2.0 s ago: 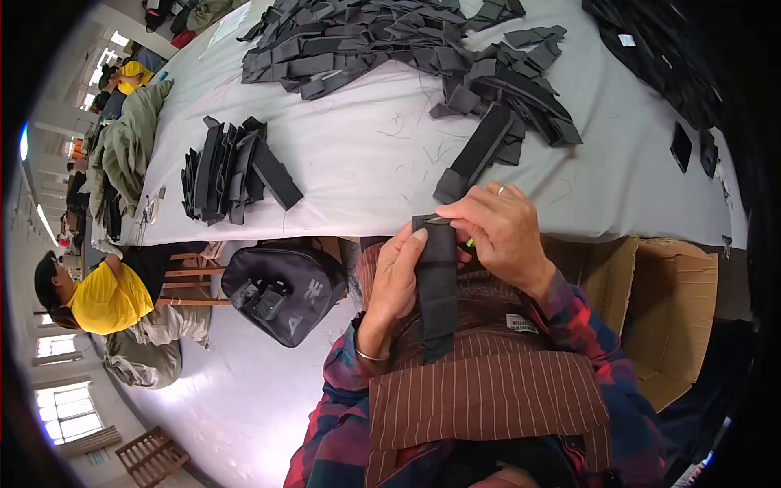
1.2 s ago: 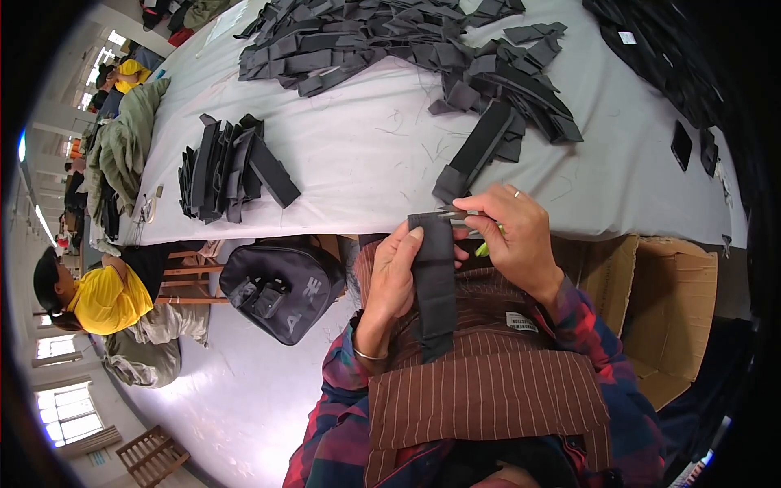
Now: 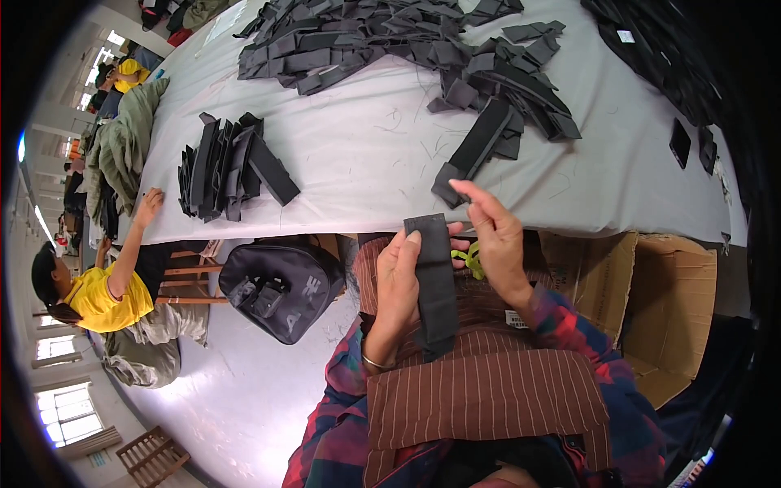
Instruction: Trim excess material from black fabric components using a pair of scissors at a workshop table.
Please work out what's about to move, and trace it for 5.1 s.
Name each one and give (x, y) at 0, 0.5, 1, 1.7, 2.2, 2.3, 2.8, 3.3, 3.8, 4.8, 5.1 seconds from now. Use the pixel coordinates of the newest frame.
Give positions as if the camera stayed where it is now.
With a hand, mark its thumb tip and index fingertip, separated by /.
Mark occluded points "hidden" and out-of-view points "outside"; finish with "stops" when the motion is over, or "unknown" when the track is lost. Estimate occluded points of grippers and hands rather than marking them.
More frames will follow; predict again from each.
black fabric strap: (434, 282) (435, 281) (432, 282) (425, 252) (414, 206) (411, 211) (397, 227) (391, 208) (391, 211) (394, 221) (385, 208)
thread snips with green ribbon: (471, 224) (447, 221) (452, 220) (477, 224) (465, 244) (456, 243) (452, 248) (451, 210) (447, 215) (438, 215) (434, 215)
left hand: (415, 231)/(442, 221) (414, 229)/(441, 222) (411, 232)/(439, 224) (418, 259)/(426, 210) (391, 217)/(377, 190) (373, 207)/(373, 190) (383, 206)/(372, 195) (395, 220)/(341, 184) (403, 226)/(347, 184) (428, 239)/(369, 193) (412, 224)/(359, 180)
right hand: (466, 211)/(452, 191) (460, 223)/(453, 212) (463, 221)/(456, 210) (455, 243)/(450, 244) (460, 235)/(442, 207) (462, 241)/(436, 218) (463, 246)/(437, 226) (458, 216)/(450, 201) (456, 217)/(451, 207) (438, 221)/(434, 213) (441, 212)/(438, 210)

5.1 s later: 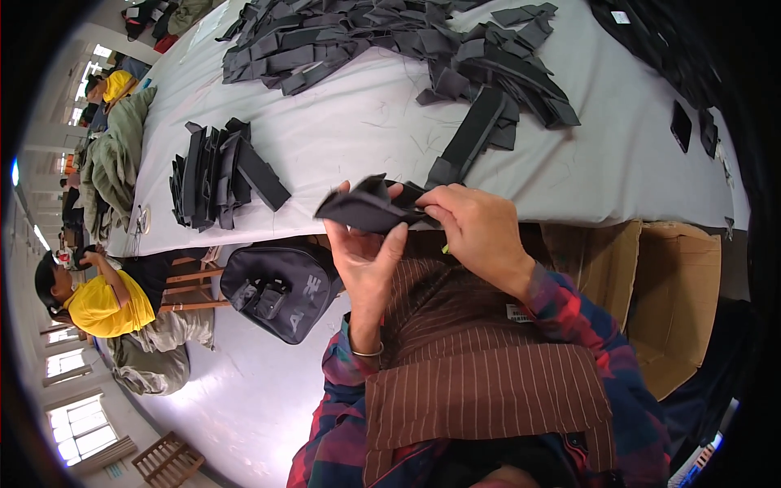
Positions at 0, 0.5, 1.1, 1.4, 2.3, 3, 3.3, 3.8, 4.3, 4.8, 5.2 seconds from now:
black fabric strap: (376, 210) (422, 243) (427, 267) (421, 258) (431, 251) (428, 243) (429, 242) (433, 247) (424, 243) (426, 243) (432, 247)
thread snips with green ribbon: (428, 213) (422, 206) (449, 194) (439, 260) (425, 207) (432, 226) (434, 223) (428, 230) (468, 202) (454, 221) (446, 217)
left hand: (405, 225)/(347, 182) (405, 225)/(369, 186) (423, 241)/(416, 212) (405, 233)/(397, 204) (433, 241)/(422, 210) (430, 243)/(402, 191) (427, 244)/(402, 191) (429, 241)/(410, 194) (419, 244)/(410, 203) (419, 247)/(412, 204) (432, 259)/(433, 229)
right hand: (436, 209)/(432, 207) (427, 208)/(422, 196) (439, 205)/(435, 188) (449, 240)/(428, 235) (431, 202)/(429, 198) (439, 223)/(440, 217) (440, 220)/(443, 218) (440, 228)/(441, 222) (469, 201)/(468, 196) (462, 218)/(461, 212) (444, 216)/(446, 200)

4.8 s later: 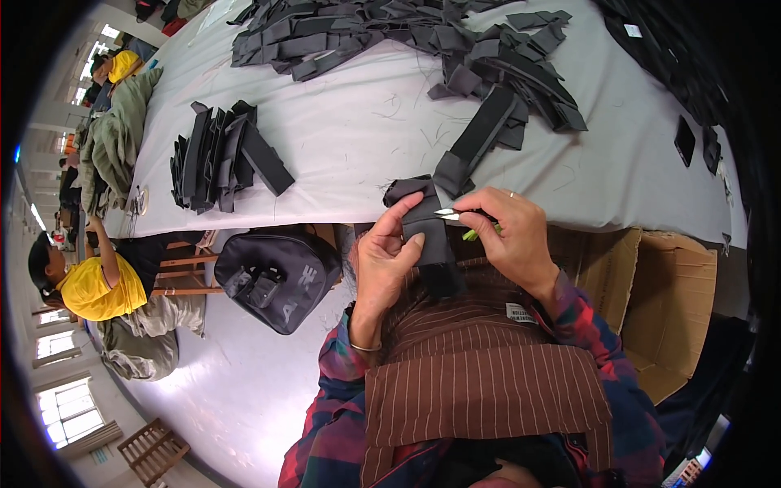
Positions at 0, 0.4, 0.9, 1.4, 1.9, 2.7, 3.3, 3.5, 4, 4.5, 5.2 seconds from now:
black fabric strap: (431, 235) (437, 239) (444, 214) (432, 219) (429, 224) (437, 241) (424, 230) (430, 230) (434, 233) (435, 234) (416, 205)
thread snips with green ribbon: (460, 215) (453, 210) (488, 166) (489, 186) (473, 194) (466, 222) (469, 207) (458, 204) (457, 204) (455, 212) (459, 231)
left hand: (423, 239)/(418, 195) (436, 252)/(438, 222) (442, 229)/(441, 213) (421, 213)/(423, 231) (418, 217)/(424, 233) (418, 227)/(425, 214) (404, 215)/(415, 215) (409, 215)/(417, 218) (415, 218)/(424, 207) (411, 222)/(425, 210) (425, 231)/(409, 228)
right hand: (469, 212)/(468, 206) (451, 209)/(455, 193) (462, 172)/(467, 179) (477, 178)/(478, 163) (453, 203)/(460, 187) (444, 229)/(444, 207) (466, 213)/(465, 187) (460, 211)/(459, 192) (464, 211)/(465, 194) (467, 210)/(462, 201) (459, 239)/(457, 222)

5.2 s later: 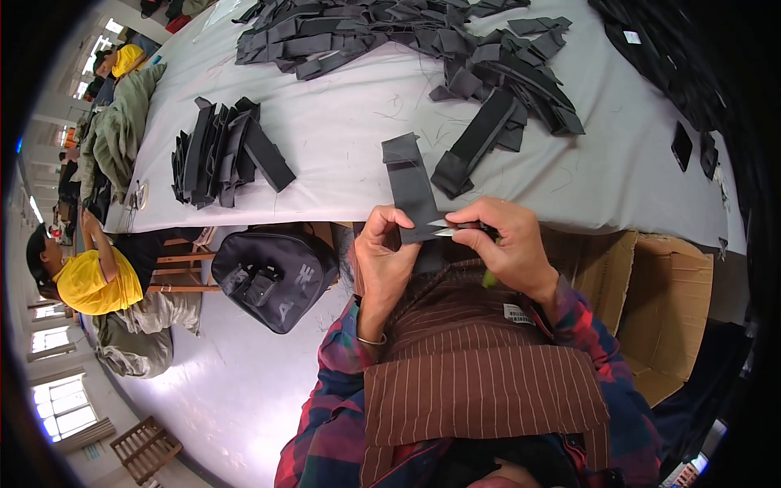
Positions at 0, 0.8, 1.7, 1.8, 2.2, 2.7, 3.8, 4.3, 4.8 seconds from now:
black fabric strap: (416, 203) (413, 200) (420, 194) (420, 194) (416, 200) (419, 204) (439, 207) (433, 196) (430, 199)
thread snips with green ribbon: (459, 228) (461, 227) (449, 246) (448, 243) (468, 201) (467, 204) (440, 219) (475, 232) (459, 226)
left hand: (424, 229)/(410, 225) (428, 230)/(411, 227) (410, 221)/(402, 203) (407, 215)/(406, 198) (420, 224)/(409, 203) (417, 223)/(411, 212) (436, 241)/(431, 224) (431, 239)/(427, 215) (436, 247)/(439, 221)
right hand: (458, 237)/(457, 219) (459, 237)/(459, 224) (449, 244)/(440, 236) (453, 240)/(443, 233) (463, 207)/(461, 190) (462, 209)/(467, 196) (446, 222)/(453, 211) (450, 259)/(454, 256) (443, 230)/(454, 221)

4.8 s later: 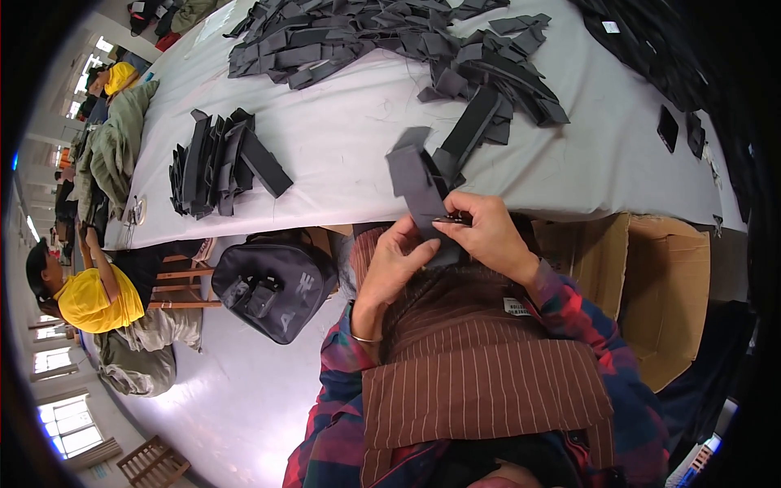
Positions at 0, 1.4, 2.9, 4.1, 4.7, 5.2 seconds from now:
black fabric strap: (423, 195) (394, 193) (384, 194) (390, 206) (389, 212) (384, 211)
thread snips with green ribbon: (454, 220) (429, 196) (427, 197) (423, 214) (420, 214) (417, 214)
left hand: (433, 241)/(434, 216) (411, 212)/(418, 175) (407, 222)/(408, 181) (413, 231)/(410, 190) (416, 237)/(409, 199) (412, 234)/(409, 191)
right hand: (439, 224)/(448, 215) (439, 202)/(441, 197) (439, 204)/(434, 190) (431, 217)/(436, 210) (430, 222)/(433, 210) (423, 216)/(432, 211)

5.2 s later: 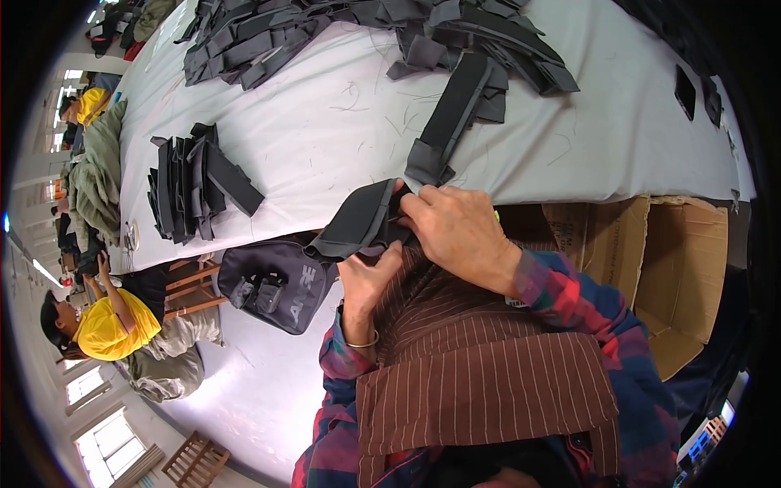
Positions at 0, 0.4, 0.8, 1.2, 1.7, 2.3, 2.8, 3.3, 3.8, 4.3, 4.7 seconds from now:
black fabric strap: (362, 221) (358, 220) (362, 221) (364, 222) (368, 222) (371, 222) (371, 222) (338, 228) (314, 236) (197, 183) (185, 170)
thread snips with green ribbon: (400, 218) (408, 208) hidden hidden hidden hidden hidden (443, 185) (409, 232) (464, 195) (485, 193)
left hand: (396, 244)/(387, 194) (390, 242)/(381, 204) (398, 242)/(386, 209) (399, 247)/(387, 202) (403, 242)/(390, 197) (405, 245)/(394, 192) (406, 242)/(394, 191) (375, 249)/(359, 212) (351, 254)/(339, 210) (207, 188)/(183, 175) (193, 170)/(172, 171)
right hand: (408, 220)/(417, 213) (418, 213)/(427, 206) (411, 220)/(417, 211) (413, 220)/(414, 210) (417, 221)/(418, 210) (419, 227)/(422, 212) (414, 219)/(414, 205) (431, 199)/(429, 186) (414, 232)/(407, 218) (463, 198)/(452, 187) (485, 199)/(480, 190)

